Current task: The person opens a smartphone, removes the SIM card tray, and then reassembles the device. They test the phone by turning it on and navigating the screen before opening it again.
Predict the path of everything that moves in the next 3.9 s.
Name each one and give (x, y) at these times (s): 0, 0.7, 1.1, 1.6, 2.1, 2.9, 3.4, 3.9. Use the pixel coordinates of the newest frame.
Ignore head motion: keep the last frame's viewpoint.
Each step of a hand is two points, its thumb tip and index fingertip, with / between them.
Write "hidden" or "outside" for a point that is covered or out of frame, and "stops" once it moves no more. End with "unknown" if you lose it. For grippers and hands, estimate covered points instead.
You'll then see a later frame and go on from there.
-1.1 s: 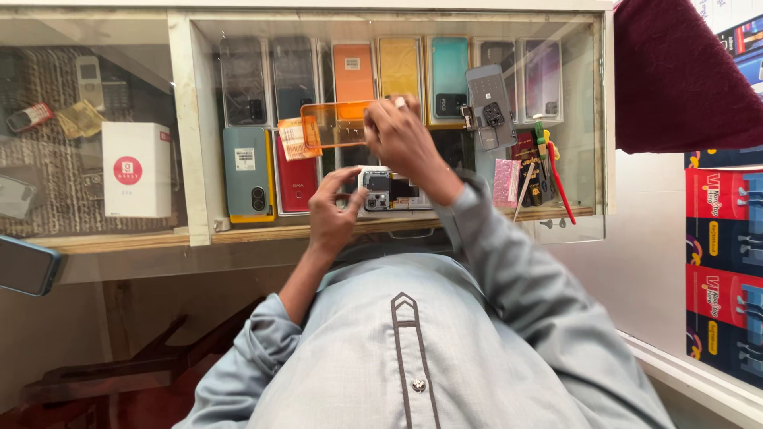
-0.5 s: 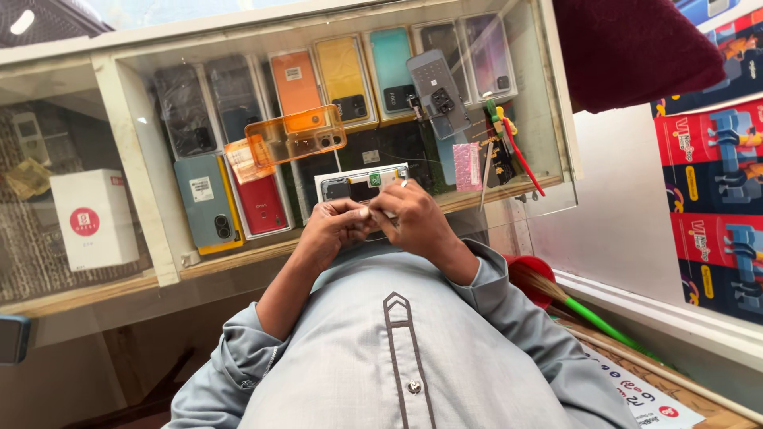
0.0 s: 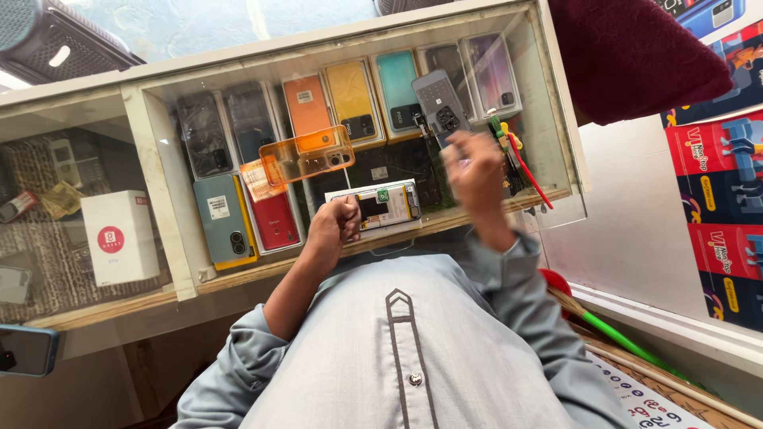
green-handled precision screwdriver: (498, 135) (515, 118) (442, 192) (402, 222) (405, 227) (413, 221) (434, 212) (450, 196)
left hand: (350, 207)/(346, 217) (351, 206)/(356, 207) (362, 208)/(369, 209) (349, 211)/(354, 209) (356, 215)/(362, 215) (359, 213)/(363, 213) (378, 217)/(383, 215) (387, 223)/(405, 226)
right hand: (447, 152)/(452, 142) (526, 113)/(540, 103) (464, 191)/(458, 185) (403, 225)/(402, 215) (408, 224)/(408, 215) (418, 218)/(421, 210) (435, 208)/(464, 194) (442, 198)/(483, 177)

